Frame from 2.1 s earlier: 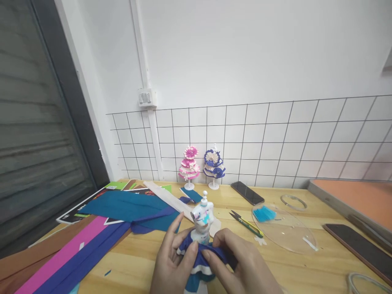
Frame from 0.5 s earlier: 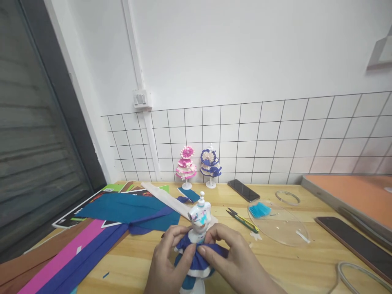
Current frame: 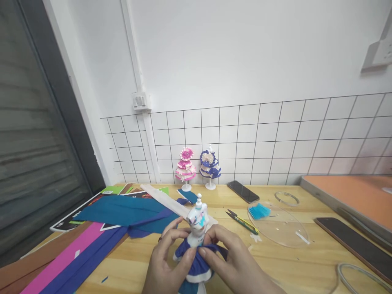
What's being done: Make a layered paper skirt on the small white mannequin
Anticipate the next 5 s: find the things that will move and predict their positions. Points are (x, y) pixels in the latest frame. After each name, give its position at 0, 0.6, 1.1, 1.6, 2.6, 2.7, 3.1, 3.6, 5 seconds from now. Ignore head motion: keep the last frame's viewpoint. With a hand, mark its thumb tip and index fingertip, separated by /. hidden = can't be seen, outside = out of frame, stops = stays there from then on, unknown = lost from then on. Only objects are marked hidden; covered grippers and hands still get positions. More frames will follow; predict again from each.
blue paper strip with white edge: (200, 260) (200, 257) (197, 254) (197, 256) (197, 253) (196, 252) (195, 253) (198, 254) (194, 250)
left hand: (190, 244)/(189, 239) (186, 242)/(187, 239) (183, 239)/(180, 226) (185, 244)/(188, 233) (185, 243)/(184, 225) (185, 241)/(184, 225) (185, 243)/(188, 231) (186, 244)/(189, 233) (184, 238)/(182, 234)
right hand: (204, 250)/(208, 252) (203, 247)/(203, 250) (204, 248)/(203, 254) (202, 251)/(196, 255) (201, 253)/(206, 253) (201, 251)/(206, 250) (200, 254)/(197, 262) (199, 247)/(200, 258) (202, 259)/(193, 262)

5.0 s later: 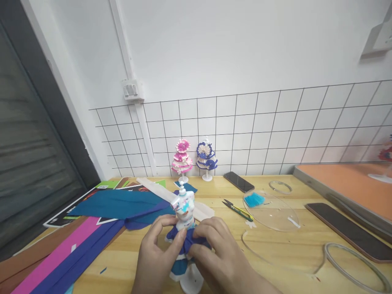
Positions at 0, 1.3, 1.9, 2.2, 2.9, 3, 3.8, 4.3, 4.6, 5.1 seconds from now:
left hand: (181, 229)/(178, 225) (180, 232)/(180, 225) (180, 237)/(184, 223) (183, 235)/(184, 224) (181, 234)/(180, 223) (181, 233)/(180, 223) (182, 235)/(182, 225) (184, 235)/(182, 225) (183, 236)/(184, 226) (182, 232)/(179, 226)
right hand: (199, 248)/(190, 252) (198, 236)/(202, 234) (199, 235)/(204, 234) (197, 234)/(203, 235) (198, 238)/(193, 245) (197, 238)/(193, 245) (196, 238)/(194, 241) (198, 234)/(199, 238) (198, 236)/(200, 239) (197, 238)/(195, 237)

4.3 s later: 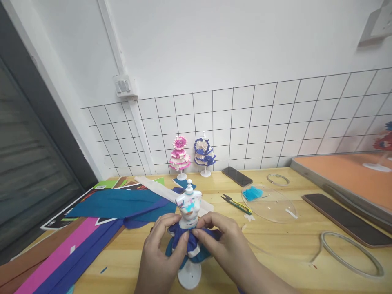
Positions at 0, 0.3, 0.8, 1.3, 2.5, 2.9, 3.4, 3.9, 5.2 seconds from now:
right hand: (197, 231)/(197, 235) (196, 232)/(198, 236) (196, 234)/(193, 234) (201, 234)/(198, 231) (199, 231)/(199, 225) (202, 234)/(198, 238) (205, 233)/(195, 231) (199, 235)/(198, 238) (195, 232)/(195, 234)

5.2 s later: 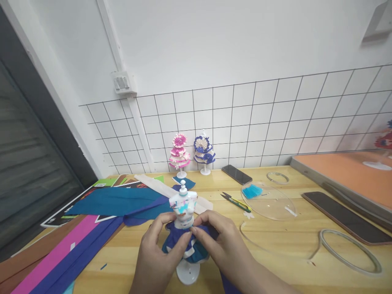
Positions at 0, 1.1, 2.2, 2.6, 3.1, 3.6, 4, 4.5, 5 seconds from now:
right hand: (194, 230)/(194, 231) (199, 229)/(198, 232) (199, 239)/(196, 248) (196, 240)/(191, 248) (196, 240)/(196, 251) (197, 236)/(195, 244) (197, 233)/(199, 239) (195, 236)/(198, 237) (204, 240)/(196, 231)

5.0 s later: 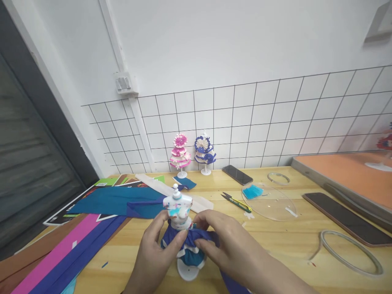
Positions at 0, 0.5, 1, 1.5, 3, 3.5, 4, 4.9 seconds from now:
small white mannequin with teal skirt: (182, 225) (178, 224) (183, 230) (187, 230) (203, 216) (204, 217) (204, 218) (199, 227)
blue paper strip with white edge: (193, 238) (193, 239) (193, 248) (194, 248) (202, 226) (201, 226) (202, 228) (199, 240)
left hand: (183, 229)/(179, 215) (179, 227)/(177, 213) (183, 234)/(182, 216) (187, 235)/(189, 218) (189, 236)/(194, 231) (184, 232)/(191, 227) (185, 235)/(195, 233) (186, 237)/(181, 214)
right hand: (204, 239)/(196, 230) (211, 236)/(205, 251) (206, 251)/(200, 240) (198, 242)/(202, 236) (205, 217)/(216, 227) (205, 218)/(214, 228) (205, 219)/(220, 227) (206, 238)/(198, 202)

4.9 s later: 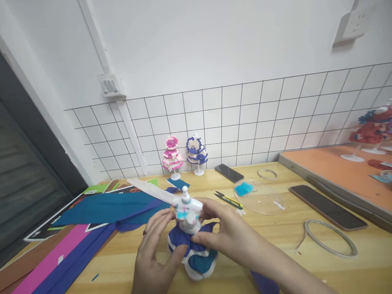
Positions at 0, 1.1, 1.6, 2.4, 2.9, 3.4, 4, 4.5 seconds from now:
small white mannequin with teal skirt: (190, 229) (183, 229) (181, 227) (181, 229) (181, 229) (179, 231) (181, 228) (179, 228)
left hand: (177, 240)/(172, 217) (181, 237)/(179, 220) (178, 231)/(166, 209) (178, 234)/(168, 214) (179, 234)/(173, 217) (181, 235)/(177, 220) (177, 235)/(172, 215) (180, 234)/(175, 216)
right hand: (196, 239)/(188, 203) (196, 242)/(187, 195) (198, 232)/(194, 230) (194, 239)/(189, 244) (193, 235)/(193, 239) (191, 238)/(191, 240) (190, 237)/(191, 237) (193, 236)/(189, 236)

